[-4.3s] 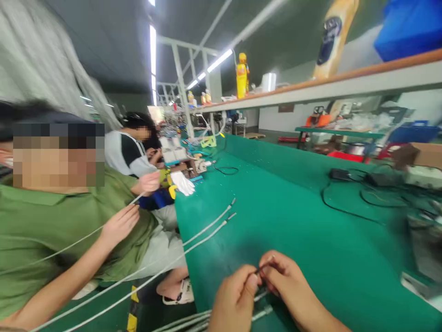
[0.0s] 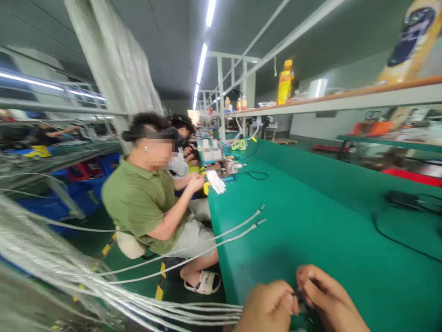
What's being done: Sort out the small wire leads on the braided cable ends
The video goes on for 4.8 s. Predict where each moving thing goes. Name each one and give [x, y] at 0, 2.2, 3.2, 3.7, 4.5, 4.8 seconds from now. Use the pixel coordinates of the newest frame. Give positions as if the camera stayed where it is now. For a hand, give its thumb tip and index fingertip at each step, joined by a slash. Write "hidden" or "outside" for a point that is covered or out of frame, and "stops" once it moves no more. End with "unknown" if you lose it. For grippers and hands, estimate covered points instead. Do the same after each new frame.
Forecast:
braided cable with black sleeve and small wire leads: hidden hidden [300, 293] [294, 284] [294, 289] [299, 293]

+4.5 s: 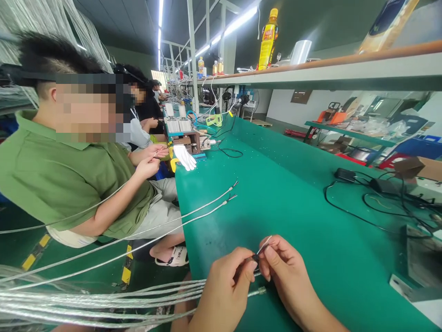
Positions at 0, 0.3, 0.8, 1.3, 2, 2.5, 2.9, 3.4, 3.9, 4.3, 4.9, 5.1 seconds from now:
braided cable with black sleeve and small wire leads: [256, 256] [260, 260] [256, 256] [257, 256] hidden hidden hidden [265, 274] [264, 271] [262, 267] [256, 262] [260, 264]
left hand: [253, 261]/[257, 268] [254, 264]/[259, 273] [252, 258]/[253, 283] [253, 259]/[253, 284] unknown
right hand: [266, 247]/[264, 254] [280, 234]/[269, 243] [270, 246]/[268, 249] [270, 248]/[270, 253] unknown

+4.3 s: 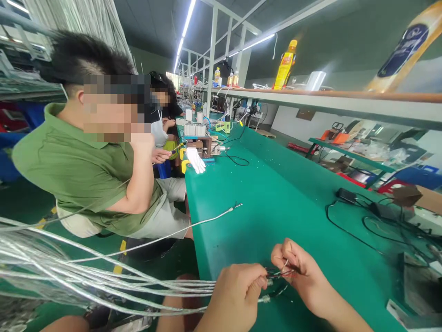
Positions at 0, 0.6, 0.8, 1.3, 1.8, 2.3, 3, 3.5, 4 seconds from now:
braided cable with black sleeve and small wire leads: [270, 275] [265, 269] [269, 272] [269, 277] [270, 275] [263, 263] stops
left hand: [261, 278]/[265, 294] [258, 269]/[263, 289] [259, 274]/[263, 295] [264, 275]/[264, 299] [265, 274]/[267, 289] [263, 271]/[263, 276] [264, 274]/[264, 279] [263, 273]/[264, 279] [263, 270]/[265, 280]
right hand: [286, 278]/[297, 268] [296, 245]/[297, 246] [279, 265]/[274, 266] [278, 273]/[281, 280] [292, 256]/[294, 265] [289, 251]/[280, 252] [282, 255]/[279, 256] [279, 257]/[278, 258] [277, 261]/[276, 264]

